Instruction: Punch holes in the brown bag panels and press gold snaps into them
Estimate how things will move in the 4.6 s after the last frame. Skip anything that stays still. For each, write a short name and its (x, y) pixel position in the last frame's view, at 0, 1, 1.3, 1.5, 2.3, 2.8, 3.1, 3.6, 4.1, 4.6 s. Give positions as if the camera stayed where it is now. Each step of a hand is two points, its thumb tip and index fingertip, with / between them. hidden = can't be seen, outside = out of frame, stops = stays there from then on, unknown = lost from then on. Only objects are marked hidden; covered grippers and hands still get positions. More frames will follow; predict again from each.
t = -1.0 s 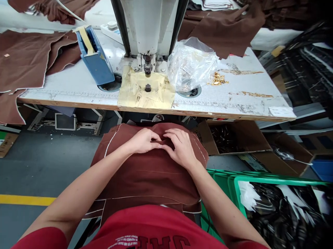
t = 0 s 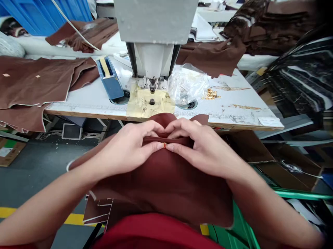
brown bag panel: (159, 180) (144, 209) (144, 209) (144, 207) (143, 208) (143, 210) (144, 208) (145, 206) (146, 203) (145, 202)
gold snap: (165, 145) (148, 158) (148, 159) (149, 161) (148, 162) (148, 164) (149, 162) stops
left hand: (161, 146)/(166, 138) (149, 161)/(151, 146) (150, 166)/(150, 148) (149, 164)/(151, 149) (149, 166)/(150, 150) (149, 166)/(151, 151) (149, 164)/(150, 151) (146, 166)/(148, 152) stops
right hand: (170, 147)/(165, 138) (149, 160)/(147, 149) (152, 160)/(146, 150) (152, 163)/(147, 151) (150, 161)/(145, 153) (151, 167)/(145, 154) (151, 166)/(147, 154) (153, 164)/(146, 152) (149, 164)/(146, 151) (150, 164)/(145, 152)

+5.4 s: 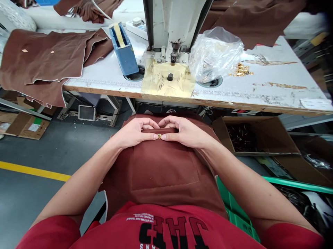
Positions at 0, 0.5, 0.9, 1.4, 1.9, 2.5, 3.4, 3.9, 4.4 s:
brown bag panel: (161, 169) (152, 160) (143, 154) (176, 144) (197, 79) (192, 66) (118, 104) (114, 104) (89, 105)
gold snap: (159, 136) (145, 127) hidden hidden hidden hidden (131, 114) (131, 113) (125, 106)
left hand: (160, 138)/(159, 130) (146, 128)/(142, 128) (147, 105)/(149, 110) (179, 116)/(183, 115) (170, 72)/(166, 82) (168, 70)/(165, 80) (132, 113)/(127, 118) (129, 113)/(126, 117) (120, 103)/(125, 113)
right hand: (163, 138)/(159, 128) (160, 129)/(158, 120) (141, 127)/(164, 91) (189, 123)/(192, 108) (178, 71)/(180, 84) (176, 69)/(178, 81) (123, 43)/(125, 47) (122, 47)/(127, 54) (124, 64)/(127, 73)

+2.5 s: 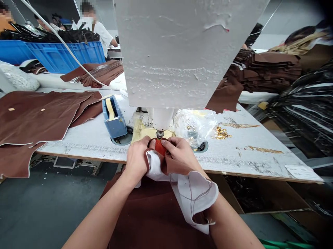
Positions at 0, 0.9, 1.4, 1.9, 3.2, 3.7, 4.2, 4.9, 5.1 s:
brown bag panel: (177, 173) (133, 199) (130, 197) (128, 216) hidden (17, 132) stops
brown bag panel: (148, 221) (148, 221) (148, 221) (148, 221) (148, 221) (148, 221) (148, 221) outside outside
gold snap: hidden (110, 197) (110, 194) (100, 196) hidden hidden hidden hidden hidden
left hand: (154, 140)/(152, 146) (111, 196)/(103, 203) (108, 195)/(102, 200) (94, 196)/(100, 204) unknown
right hand: (162, 141)/(165, 150) (110, 117)/(112, 119) (109, 120)/(114, 124) (106, 144)/(110, 147) (190, 128)/(190, 128) (162, 140)/(160, 136) (193, 143)/(188, 137) (225, 140)/(222, 139) (201, 181)/(195, 174)

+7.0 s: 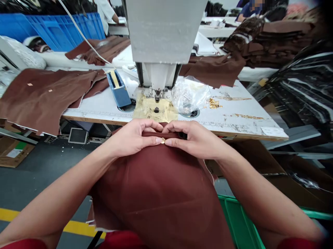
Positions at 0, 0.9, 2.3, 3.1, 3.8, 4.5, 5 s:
brown bag panel: (159, 187) (159, 221) (151, 174) (160, 135) (161, 134) (138, 150) (130, 146)
gold snap: (162, 140) (153, 167) hidden hidden hidden (125, 134) (122, 140)
left hand: (164, 144)/(166, 138) (155, 172)/(157, 156) (148, 155)/(149, 151) (154, 105)/(152, 110) (154, 107)/(154, 110) (127, 131)/(131, 138) (122, 141)/(117, 143)
right hand: (166, 144)/(162, 140) (156, 171)/(150, 158) (157, 152)/(158, 143) (161, 105)/(161, 109) (162, 105)/(161, 109) (127, 104)/(126, 107) (118, 83)/(119, 85)

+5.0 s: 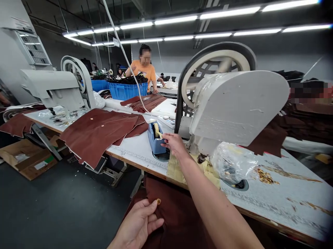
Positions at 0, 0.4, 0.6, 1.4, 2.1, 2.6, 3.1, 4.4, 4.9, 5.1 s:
brown bag panel: (169, 214) (168, 214) (169, 218) (163, 232) (161, 231) (129, 170) (107, 129) stops
small piece of masking tape: hidden (161, 139) (161, 141) (160, 199) (159, 200) (135, 163) (112, 127) hidden hidden hidden
left hand: (159, 202)/(153, 203) (156, 199)/(153, 201) (157, 197)/(156, 201) (164, 199)/(164, 213) (162, 198)/(166, 205) unknown
right hand: (162, 135)/(162, 136) (160, 141)/(161, 144) (161, 141)/(161, 144) (164, 201)/(163, 210) (166, 202)/(173, 218) (233, 163)/(230, 160) (229, 157)/(224, 157) (204, 165)/(205, 159) stops

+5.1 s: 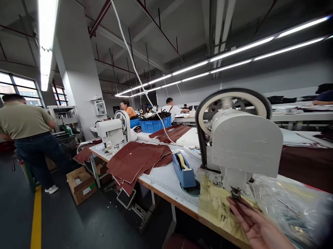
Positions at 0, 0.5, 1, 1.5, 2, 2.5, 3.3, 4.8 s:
right hand: (243, 207)/(243, 199) (328, 234)/(319, 228) outside outside outside outside outside outside

